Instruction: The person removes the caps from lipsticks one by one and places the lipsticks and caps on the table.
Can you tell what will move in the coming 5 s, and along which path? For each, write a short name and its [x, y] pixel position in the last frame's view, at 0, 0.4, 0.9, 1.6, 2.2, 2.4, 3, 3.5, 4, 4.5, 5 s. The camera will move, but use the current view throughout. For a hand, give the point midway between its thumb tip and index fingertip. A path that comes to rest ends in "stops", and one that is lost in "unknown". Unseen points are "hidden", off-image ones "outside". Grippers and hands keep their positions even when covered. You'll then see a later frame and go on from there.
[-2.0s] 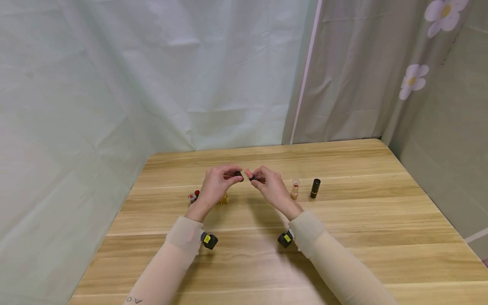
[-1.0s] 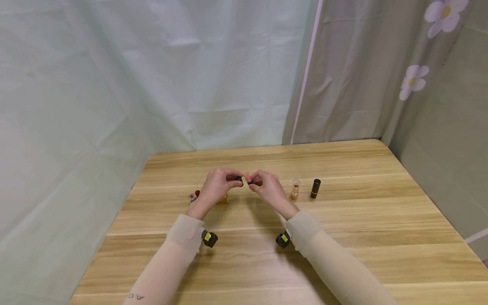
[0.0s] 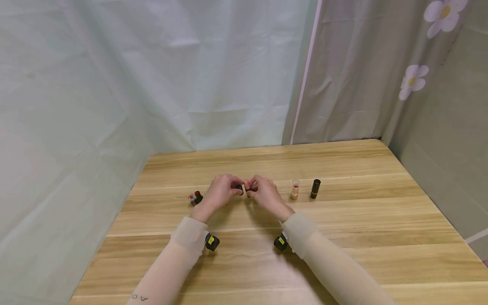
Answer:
black lipstick cap: [239, 188] [240, 191] [240, 194] [240, 195] [240, 196] stops
right hand: [239, 191] [238, 193] [238, 196] [238, 197] [237, 197] [237, 196] [239, 195] [240, 192] [240, 191] [240, 185] [243, 181]

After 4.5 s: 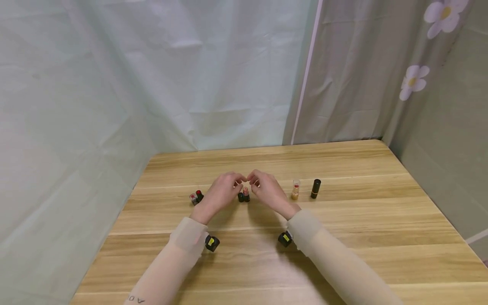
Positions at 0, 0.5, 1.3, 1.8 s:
left hand: [236, 183] [240, 182] [248, 183] [253, 184]
right hand: [241, 184] [244, 181] [257, 174] [264, 174]

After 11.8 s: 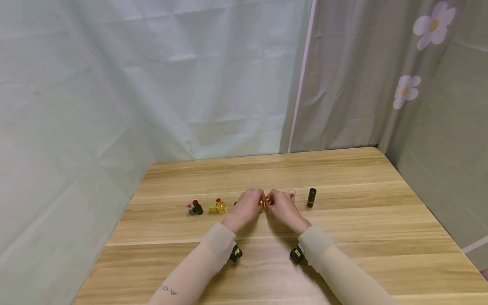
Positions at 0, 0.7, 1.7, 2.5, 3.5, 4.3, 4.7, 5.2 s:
left hand: [255, 205] [255, 206] [254, 196] [259, 192] [270, 191] [276, 189] [278, 192] [280, 190]
right hand: [259, 204] [259, 205] [259, 195] [271, 186] [286, 182] [286, 193] [284, 198] [282, 205]

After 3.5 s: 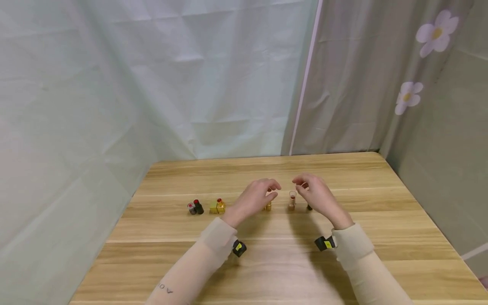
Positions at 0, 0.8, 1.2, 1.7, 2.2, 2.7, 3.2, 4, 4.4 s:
rose-gold lipstick: [291, 203] [291, 203] [291, 203] [291, 202] [291, 200] [288, 198] [286, 194] [284, 188] [285, 187]
clear lipstick cap: [292, 194] [292, 194] [292, 195] [291, 195] [287, 194] [281, 192] [277, 191] [270, 182] [271, 181]
left hand: [271, 192] [277, 191] [278, 193] [281, 192] [281, 194] [278, 194] [270, 193] [265, 182] [265, 180]
right hand: [287, 184] [287, 195] [284, 200] [283, 207] [281, 206] [277, 201] [273, 196] [278, 192] [279, 191]

